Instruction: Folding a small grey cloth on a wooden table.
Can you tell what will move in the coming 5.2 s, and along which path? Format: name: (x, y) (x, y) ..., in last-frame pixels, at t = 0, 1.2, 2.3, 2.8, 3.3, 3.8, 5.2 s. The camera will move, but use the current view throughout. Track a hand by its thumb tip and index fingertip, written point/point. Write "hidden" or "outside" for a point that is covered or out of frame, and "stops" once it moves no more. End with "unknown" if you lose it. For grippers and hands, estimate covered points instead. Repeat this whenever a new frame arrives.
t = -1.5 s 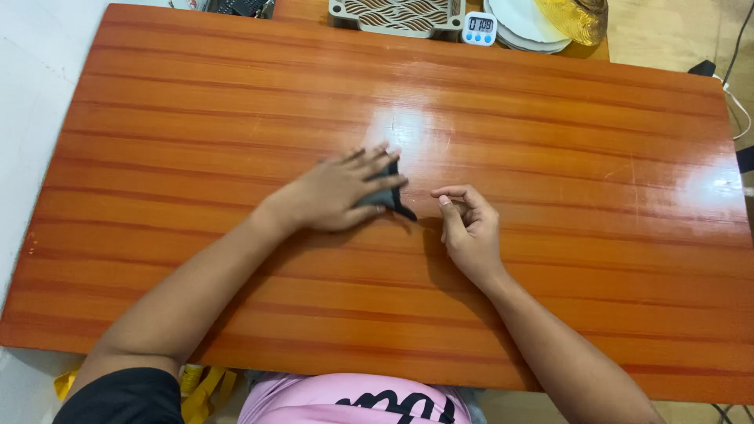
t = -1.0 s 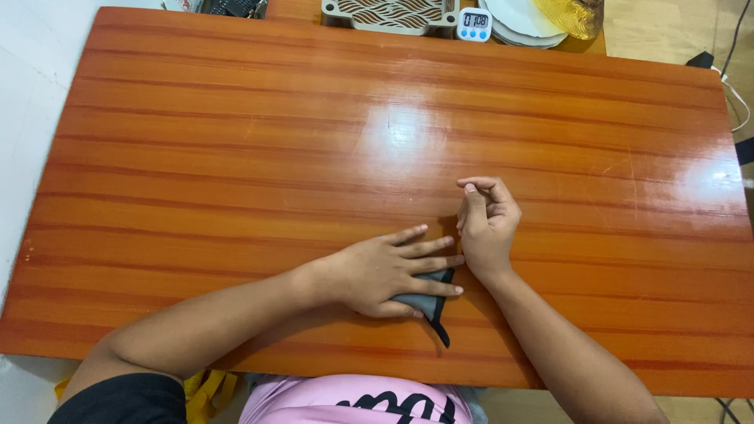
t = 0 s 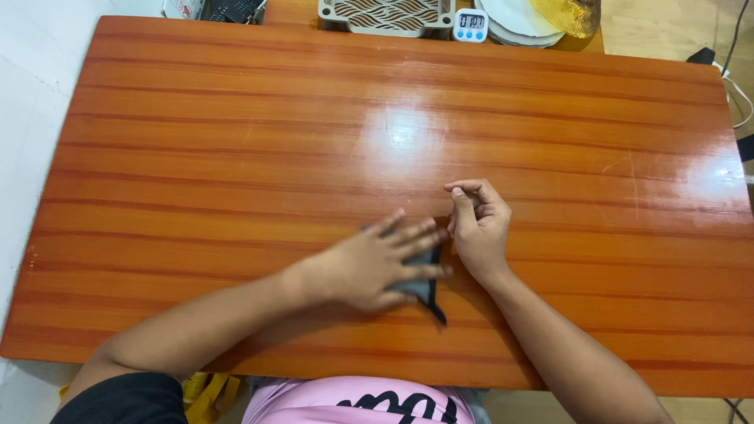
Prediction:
small grey cloth with black trim: (404, 266) (398, 271) (368, 188) (399, 215) (406, 210) (418, 191) (478, 158)
left hand: (424, 299)/(452, 264) (414, 310)/(445, 278) (387, 212)/(406, 184) (404, 268)/(434, 197) (398, 232)/(432, 197) (380, 169)/(392, 144) (371, 158)/(380, 158)
right hand: (456, 190)/(448, 191) (450, 191)/(442, 193) (445, 194)/(438, 196) (429, 253)/(407, 216) (439, 205)/(418, 201) (449, 205)/(433, 190) (485, 187)/(476, 167)

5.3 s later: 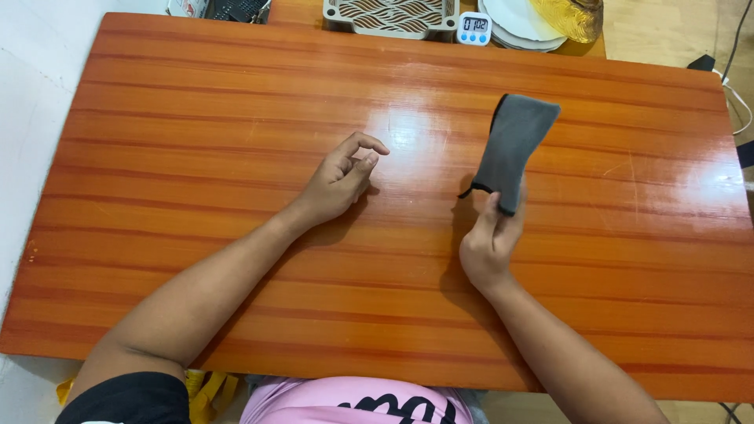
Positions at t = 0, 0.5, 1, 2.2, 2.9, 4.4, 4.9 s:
small grey cloth with black trim: (511, 151) (410, 189) (386, 259) (392, 228) (383, 253) (397, 233) (435, 195)
left hand: (376, 158)/(384, 158) (372, 153)/(383, 162) (375, 162)/(387, 166) (376, 163)/(387, 168) (377, 166)/(388, 172) (382, 175)/(389, 180) (384, 176)/(392, 182)
right hand: (493, 194)/(499, 165) (413, 236)/(395, 207) (412, 294)/(386, 288) (417, 264)/(374, 241) (410, 279)/(367, 266) (430, 257)/(390, 257) (443, 238)/(418, 191)

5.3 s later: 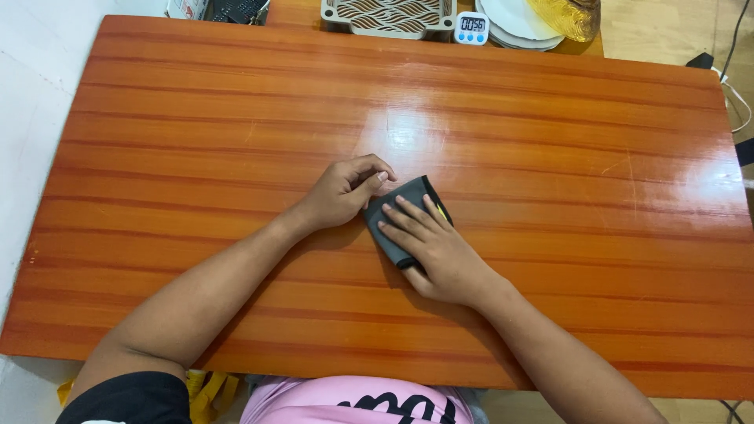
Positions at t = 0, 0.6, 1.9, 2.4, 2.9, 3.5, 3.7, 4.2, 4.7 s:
small grey cloth with black trim: (408, 221) (403, 229) (422, 214) (422, 218) (390, 259) (359, 307) (360, 307) (383, 273) (384, 272)
right hand: (406, 266)/(381, 222) (394, 244)/(386, 208) (422, 211)/(422, 185) (424, 208)/(425, 188) (409, 235)/(404, 215) (393, 300)/(364, 275) (393, 290)/(367, 275) (408, 242)/(404, 233) (402, 243)/(407, 235)

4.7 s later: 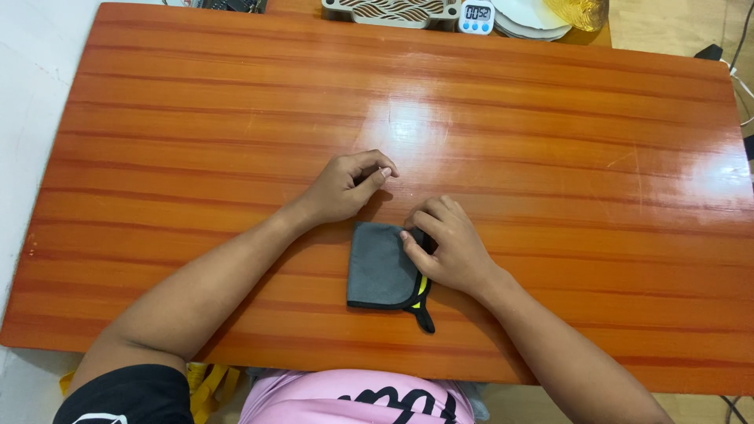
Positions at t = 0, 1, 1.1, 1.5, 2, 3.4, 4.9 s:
small grey cloth with black trim: (386, 267) (427, 215) (427, 215) (427, 215) (428, 215) (503, 308) (466, 163)
right hand: (405, 238)/(411, 230) (448, 207)/(449, 191) (424, 217)/(421, 189) (395, 241)/(397, 197) (386, 256)/(399, 193) (466, 341)/(466, 285) (481, 158)/(480, 132)

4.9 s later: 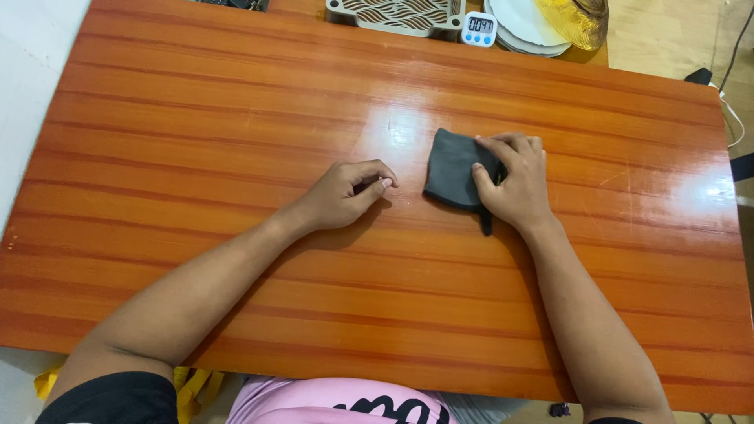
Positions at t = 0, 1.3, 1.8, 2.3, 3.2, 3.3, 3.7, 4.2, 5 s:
small grey cloth with black trim: (464, 172) (400, 228) (398, 228) (398, 229) (401, 256) (397, 267) (395, 265) (374, 213) (374, 219)
left hand: (387, 185)/(392, 188) (390, 187)/(392, 184) (393, 184)/(395, 176) (385, 198)/(402, 188) (406, 290)/(437, 244) (409, 305)/(439, 251) (415, 299)/(452, 272) (411, 258)/(430, 203) (409, 264)/(439, 227)
right hand: (479, 168)/(479, 143) (429, 210)/(440, 195) (437, 206)/(437, 201) (438, 202)/(433, 194) (456, 174)/(453, 170) (454, 175)/(451, 169) (452, 175)/(451, 167) (450, 177)/(449, 168) (448, 179)/(447, 172)

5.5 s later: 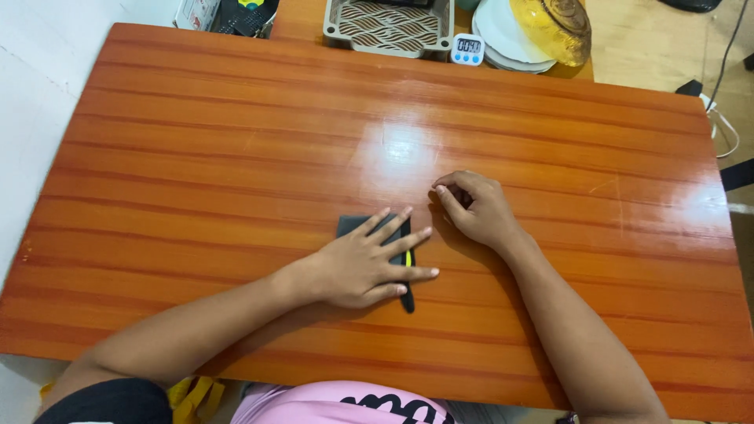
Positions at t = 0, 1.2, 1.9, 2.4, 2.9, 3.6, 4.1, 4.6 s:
small grey cloth with black trim: (375, 251) (318, 100) (315, 262) (240, 205) (335, 149) (412, 335) (345, 164) (359, 196)
left hand: (408, 291)/(438, 272) (360, 97)/(360, 67) (358, 288)/(376, 249) (288, 204)/(288, 167) (375, 168)/(380, 137) (414, 396)/(453, 385) (383, 193)/(396, 154) (399, 231)/(423, 206)

